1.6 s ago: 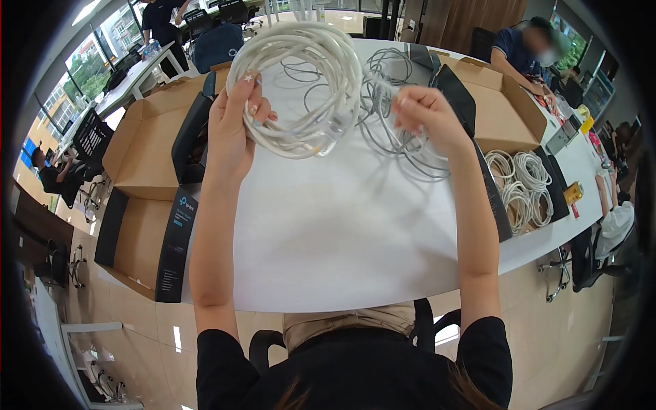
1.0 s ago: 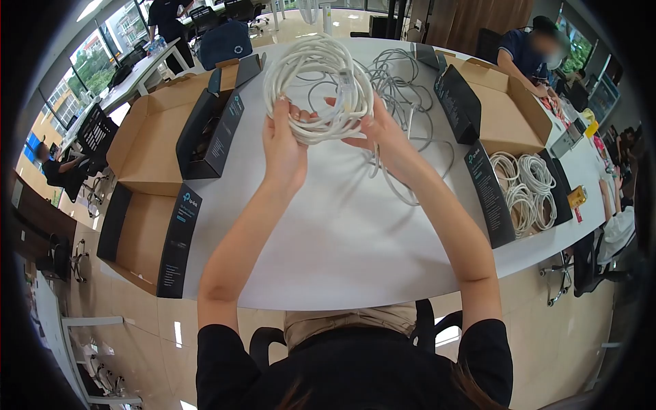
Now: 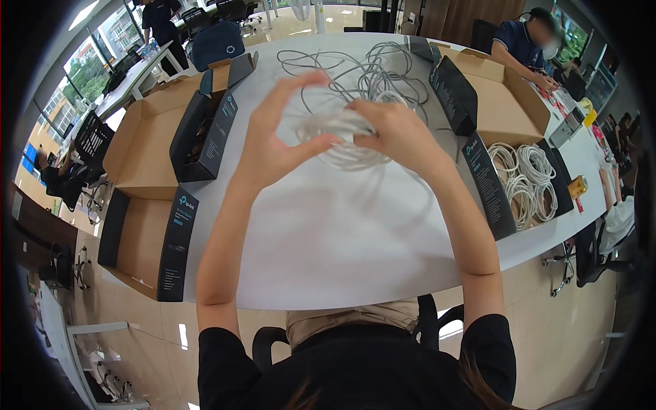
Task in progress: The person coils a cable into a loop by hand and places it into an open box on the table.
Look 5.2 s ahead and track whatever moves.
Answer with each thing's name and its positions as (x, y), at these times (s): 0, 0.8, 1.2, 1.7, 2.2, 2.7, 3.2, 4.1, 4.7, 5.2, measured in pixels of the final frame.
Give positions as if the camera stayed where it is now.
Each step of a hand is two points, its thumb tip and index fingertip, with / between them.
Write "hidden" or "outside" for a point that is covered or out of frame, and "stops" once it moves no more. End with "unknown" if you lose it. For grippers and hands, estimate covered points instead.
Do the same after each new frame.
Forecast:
coiled white network cable: (351, 135) (282, 129) (173, 93) (120, 126) (118, 124) (245, 95) (308, 99) (304, 96) (330, 106) (343, 115)
tangled grey cable: (374, 80) (374, 80) (371, 100) (363, 96) (359, 95) (368, 121) stops
left hand: (336, 141)/(320, 85) (259, 125)/(265, 117) (141, 98)/(153, 93) (104, 152)/(110, 151) (102, 143)/(109, 145) (230, 84)/(231, 87) (274, 88)/(283, 90) (271, 94)/(280, 94) (311, 118)/(339, 124) (314, 111)/(284, 60)
right hand: (357, 137)/(356, 112) (414, 152)/(399, 100) (450, 78)/(438, 86) (494, 88)/(486, 72) (522, 94)/(513, 78) (406, 148)/(411, 46) (392, 81)/(386, 52) (392, 75)/(379, 68) (381, 85)/(375, 67) (357, 99)/(359, 82)

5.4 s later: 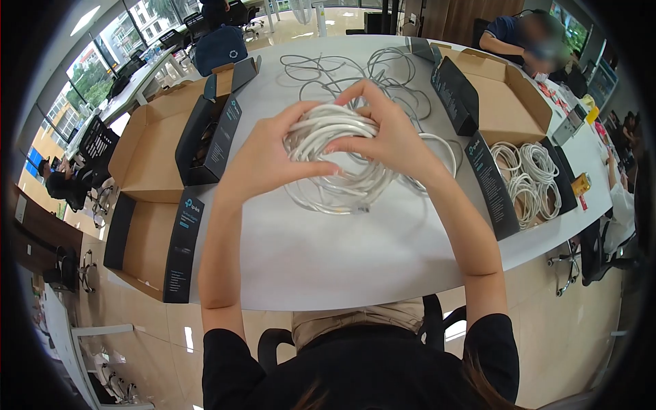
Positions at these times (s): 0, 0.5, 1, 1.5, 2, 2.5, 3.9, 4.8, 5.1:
coiled white network cable: (336, 158) (293, 104) (167, 85) (113, 143) (148, 102) (296, 100) (335, 197) (287, 172) (246, 145)
tangled grey cable: (375, 74) (375, 74) (367, 101) (363, 98) (365, 102) (363, 97) (363, 97) (363, 97) (370, 112)
left hand: (334, 161)/(325, 104) (264, 94)/(264, 93) (150, 106)/(158, 93) (111, 159)/(113, 148) (130, 117)/(135, 112) (257, 88)/(257, 87) (317, 148)/(332, 154) (288, 192)/(310, 134) (237, 148)/(244, 106)
right hand: (336, 139)/(342, 103) (380, 141)/(360, 98) (445, 97)/(436, 87) (521, 86)/(516, 75) (464, 87)/(467, 88) (362, 109)/(352, 78) (344, 204)/(342, 175) (398, 141)/(396, 119) (429, 107)/(429, 107)

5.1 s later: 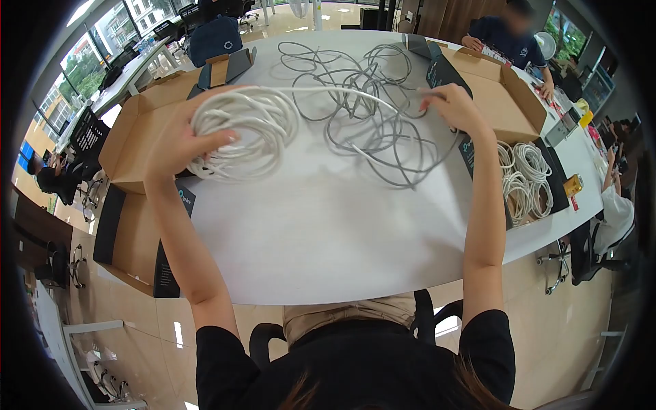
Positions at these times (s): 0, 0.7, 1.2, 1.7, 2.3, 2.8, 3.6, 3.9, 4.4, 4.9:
coiled white network cable: (244, 133) (264, 126) (265, 127) (275, 125) (279, 128) (240, 79) (219, 74) (223, 77) (243, 87) (310, 95)
tangled grey cable: (369, 105) (355, 106) (361, 103) stops
left hand: (235, 136)/(242, 93) (268, 125)/(270, 95) (271, 126)/(273, 95) (280, 127)/(284, 93) (286, 128)/(286, 94) (219, 68)/(222, 75) (177, 69)/(195, 73) (177, 72)/(197, 75) (202, 70)/(220, 73) (330, 112)/(316, 94)
right hand: (426, 102)/(427, 103) (399, 111)/(402, 116) (405, 119)/(404, 119) (439, 72)/(425, 73) (452, 60)/(435, 57) (428, 66)/(404, 62) (342, 135)/(353, 119) (337, 149)/(350, 139) (319, 166)/(345, 164) (333, 157)/(343, 167)

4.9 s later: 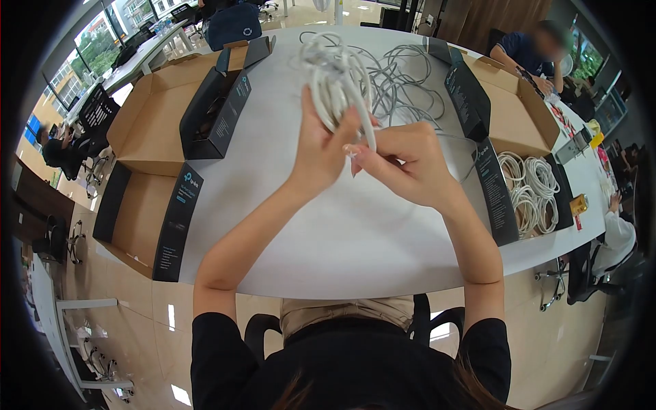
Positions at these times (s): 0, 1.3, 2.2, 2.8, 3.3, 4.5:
coiled white network cable: (338, 87) (412, 154) (387, 133) (396, 205) (412, 133) (572, 159)
left hand: (357, 106)/(343, 86) (385, 176)/(407, 139) (362, 150)/(387, 124) (358, 266)/(361, 170) (382, 124)/(382, 97) (323, 359)/outside
right hand: (358, 152)/(365, 163) (472, 116)/(471, 101) (404, 126)/(432, 91) (452, 156)/(475, 149) (423, 108)/(437, 92) (590, 156)/(588, 159)

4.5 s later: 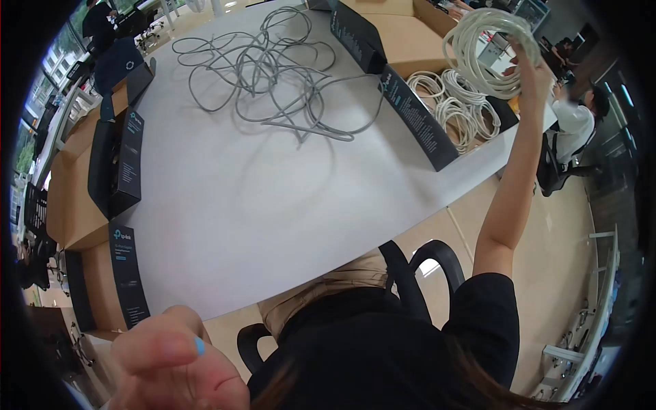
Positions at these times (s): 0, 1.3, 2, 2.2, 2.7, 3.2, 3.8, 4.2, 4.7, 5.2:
coiled white network cable: (490, 53) (434, 92) (435, 85) (433, 89) (435, 90) (437, 91) (435, 92) (434, 92) (439, 97) (439, 96)
left hand: (199, 390)/outside (274, 171)/(296, 155) (266, 181)/(292, 172) (278, 174)/(303, 165) (387, 135)/(406, 115) (448, 95)/(439, 69) (452, 100)/(431, 70) (453, 101)/(432, 68) (454, 101)/(435, 68) (453, 99)/(430, 60)
right hand: (510, 43)/(511, 48) (409, 97)/(423, 64) (437, 93)/(441, 61) (434, 106)/(440, 69) unknown

